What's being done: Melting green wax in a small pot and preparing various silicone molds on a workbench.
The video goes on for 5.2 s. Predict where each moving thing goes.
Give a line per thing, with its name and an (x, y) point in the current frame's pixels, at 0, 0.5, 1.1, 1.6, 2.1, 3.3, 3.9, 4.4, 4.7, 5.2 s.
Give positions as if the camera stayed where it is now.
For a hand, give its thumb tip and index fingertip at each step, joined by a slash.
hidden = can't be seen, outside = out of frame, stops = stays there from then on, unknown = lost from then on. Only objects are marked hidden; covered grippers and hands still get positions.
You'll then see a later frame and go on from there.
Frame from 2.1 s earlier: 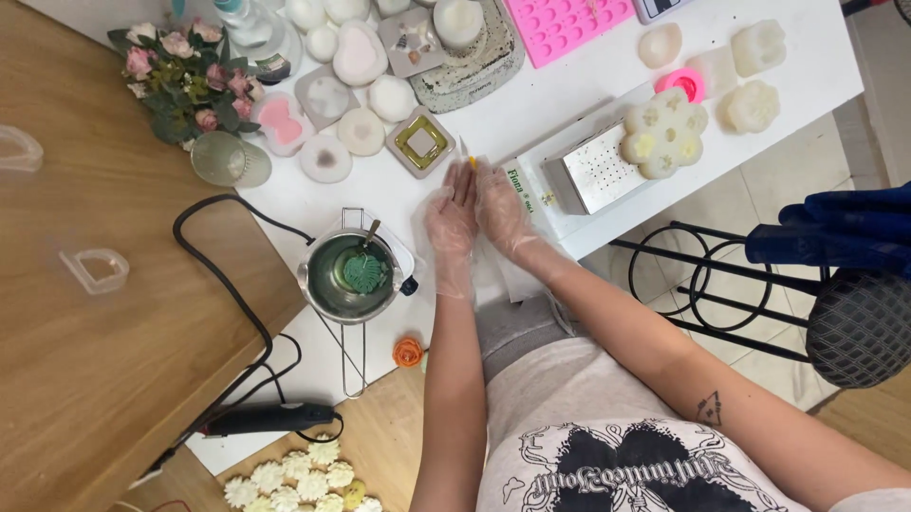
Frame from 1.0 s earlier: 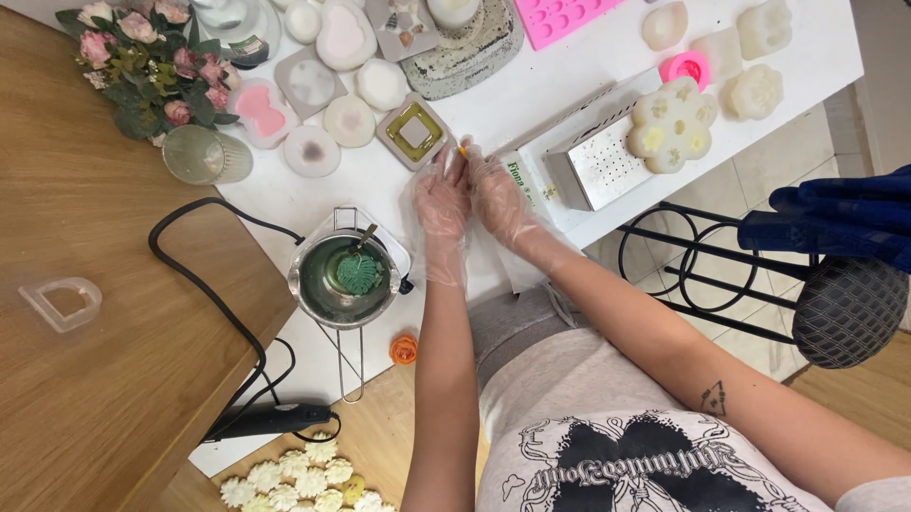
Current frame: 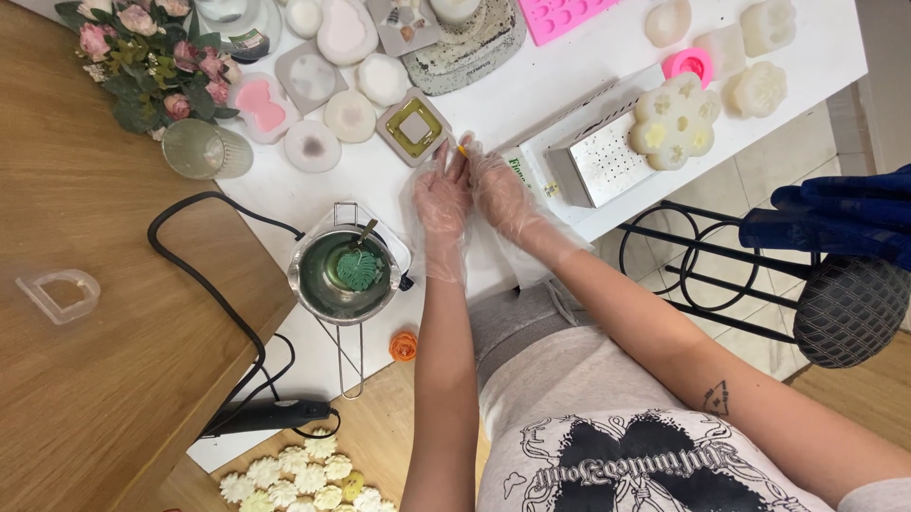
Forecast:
yellow-handled scraper with white blade: (463, 149) (461, 154) (459, 159) (453, 167) (390, 286) (395, 289) (484, 166) stops
left hand: (430, 169)/(449, 136) (431, 170)/(448, 138) (427, 169)/(447, 137) (416, 174)/(441, 141) (410, 190)/(431, 152) (445, 188)/(453, 159) (433, 187)/(454, 156) (424, 165)/(460, 140) stops
right hand: (474, 153)/(470, 179) (475, 165)/(465, 150) (473, 170)/(460, 153) (469, 187)/(457, 165) (422, 300)/(393, 283) (435, 291)/(394, 290) (496, 181)/(490, 159) (503, 186)/(488, 152) (504, 187)/(490, 151) (493, 175)/(478, 148)

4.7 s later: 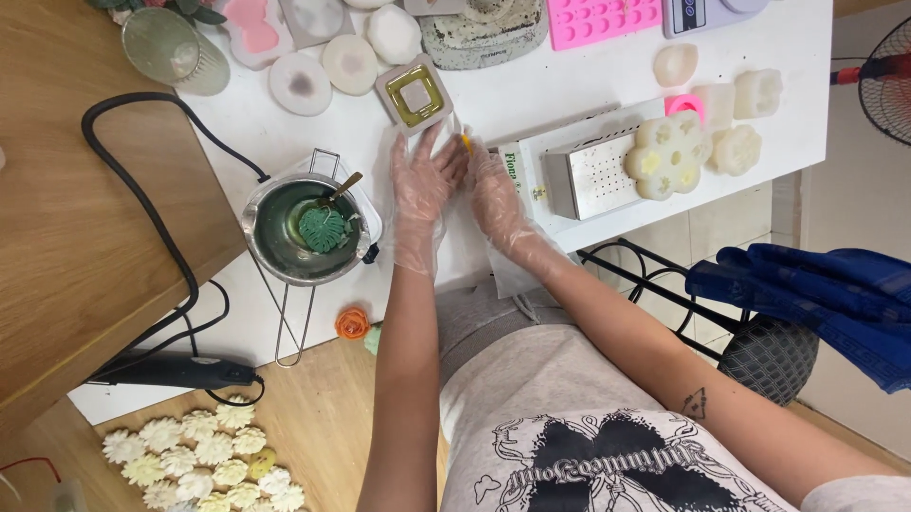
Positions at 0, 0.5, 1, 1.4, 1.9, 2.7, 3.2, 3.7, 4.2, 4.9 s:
yellow-handled scraper with white blade: (467, 142) (462, 142) (461, 144) (460, 144) (460, 145) (455, 148) (379, 230) (380, 234) (402, 206) (453, 112)
right hand: (480, 174)/(474, 134) (472, 159)/(463, 128) (480, 174)/(465, 129) (475, 169)/(464, 126) (476, 175)/(463, 126) (468, 169)/(458, 140) (428, 245)/(399, 228) (433, 248)/(393, 237) (451, 238)/(405, 202) (477, 131)/(470, 111)

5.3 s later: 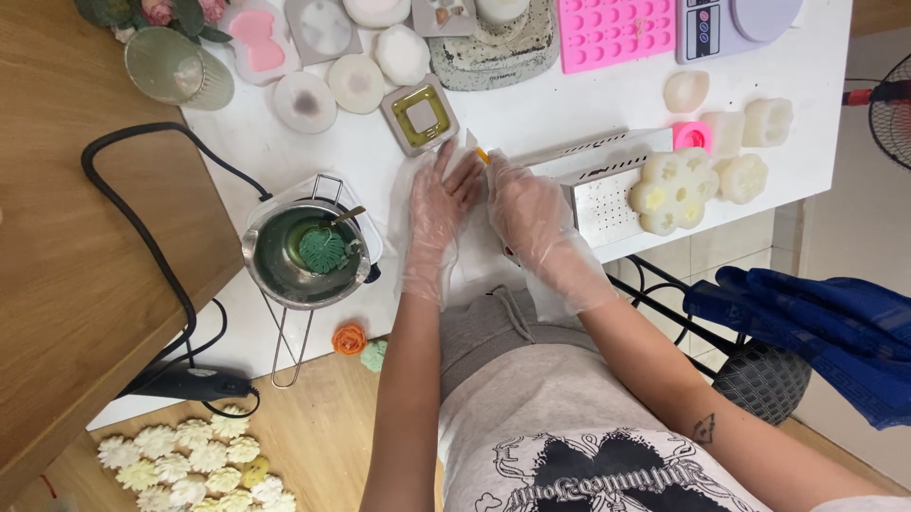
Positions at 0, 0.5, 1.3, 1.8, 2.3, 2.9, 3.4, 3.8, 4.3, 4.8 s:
yellow-handled scraper with white blade: (481, 154) (483, 190) (683, 276) outside (675, 64) (621, 161) (547, 292) stops
small gold spoon: (346, 216) (346, 216) (346, 216) (346, 216) (346, 216) (346, 216) (346, 216) (297, 335) (264, 411) (298, 390)
green flower-shaped wax piece: (322, 249) (322, 249) (322, 249) (322, 249) (322, 249) (322, 249) (322, 249) (322, 249) (322, 249) (324, 319)
left hand: (422, 161)/(452, 142) (444, 177)/(442, 150) (497, 185)/(486, 159) unknown
right hand: (499, 172)/(497, 154) (497, 207)/(482, 173) (630, 277)/(619, 244) (841, 144)/(862, 110) (660, 40)/(662, 19) (640, 121)/(628, 86) (477, 336)/(448, 280) (290, 330)/(292, 300) (280, 389)/(281, 376) (317, 377)/(322, 359)

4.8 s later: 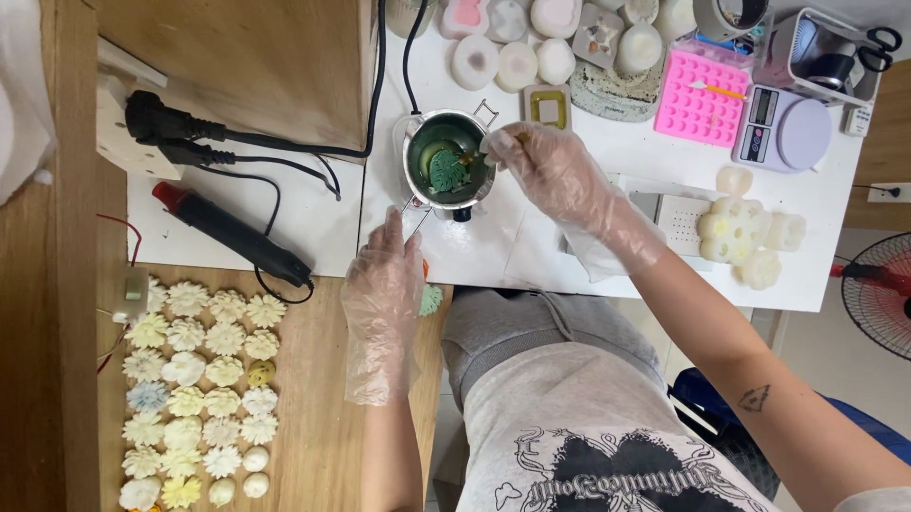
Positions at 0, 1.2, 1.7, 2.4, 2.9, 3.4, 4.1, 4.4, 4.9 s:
small gold spoon: (483, 151) (495, 143) (472, 167) (471, 167) (466, 156) (467, 173) (472, 175) (478, 174) (481, 170)
green flower-shaped wax piece: (447, 171) (449, 165) (446, 164) (440, 163) (449, 168) (449, 168) (446, 146) (446, 152) (448, 143)
right hand: (498, 150)/(496, 147) (520, 134)/(509, 139) (483, 165)/(480, 157) (477, 161)/(476, 159) (483, 149)/(474, 149) (482, 169)/(476, 164) (476, 163)/(477, 163) (487, 149)/(486, 170) (492, 153)/(491, 157)

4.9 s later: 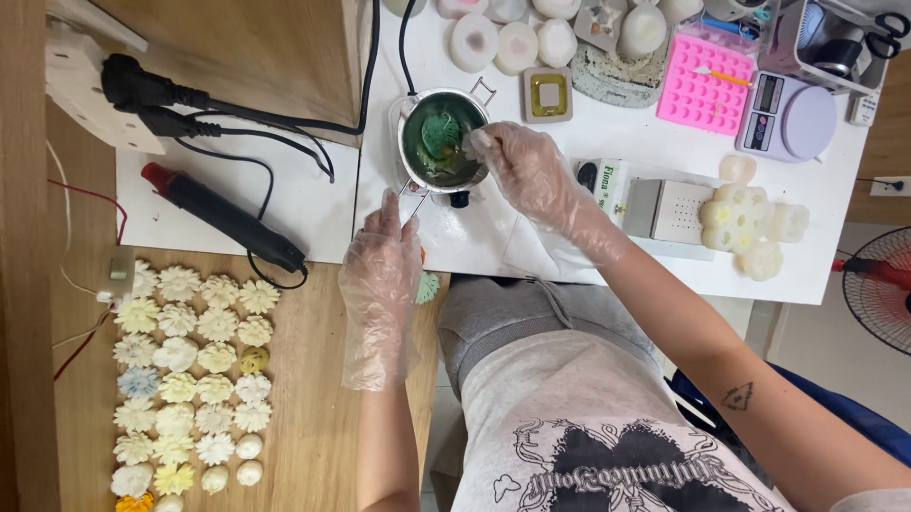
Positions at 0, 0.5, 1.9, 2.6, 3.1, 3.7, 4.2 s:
small gold spoon: (461, 148) (462, 165) (475, 114) (486, 120) (473, 122) (483, 141) (488, 122)
green flower-shaped wax piece: (440, 134) (449, 150) (453, 156) (458, 162) (441, 160) (449, 155) (459, 161)
right hand: (478, 136)/(478, 142) (469, 163)/(471, 158) (506, 85)/(491, 93) (520, 89)/(503, 101) (507, 75)/(491, 101) (518, 94)/(501, 117) (511, 101)/(494, 103)

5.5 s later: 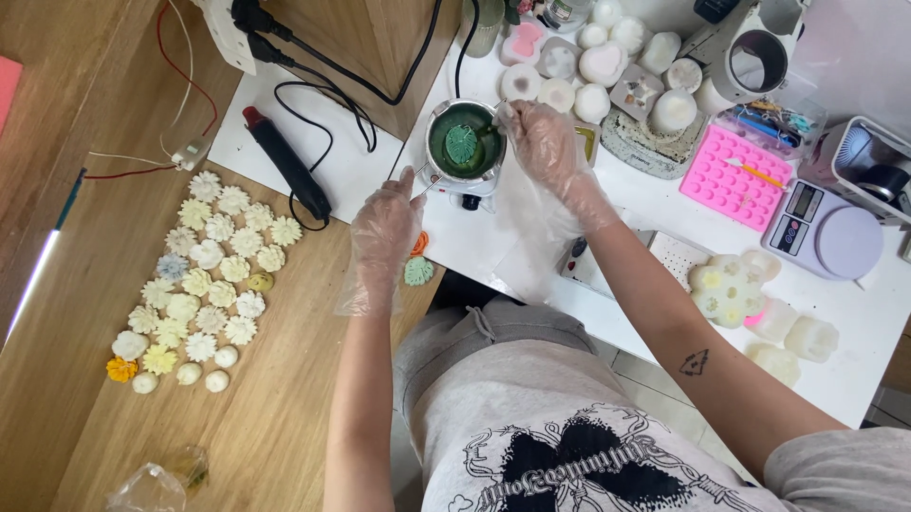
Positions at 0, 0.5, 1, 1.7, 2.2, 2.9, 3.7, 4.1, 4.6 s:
small gold spoon: (492, 128) (491, 132) (487, 142) (481, 134) (483, 130) (474, 139) (459, 140) (462, 132) (466, 144)
right hand: (512, 116)/(509, 121) (509, 107)/(501, 123) (515, 112)/(504, 129) (515, 108)/(502, 125) (499, 115)/(498, 126) (484, 126)/(482, 132) (459, 127)/(465, 132) (462, 119)/(469, 129) (459, 132)/(467, 137)

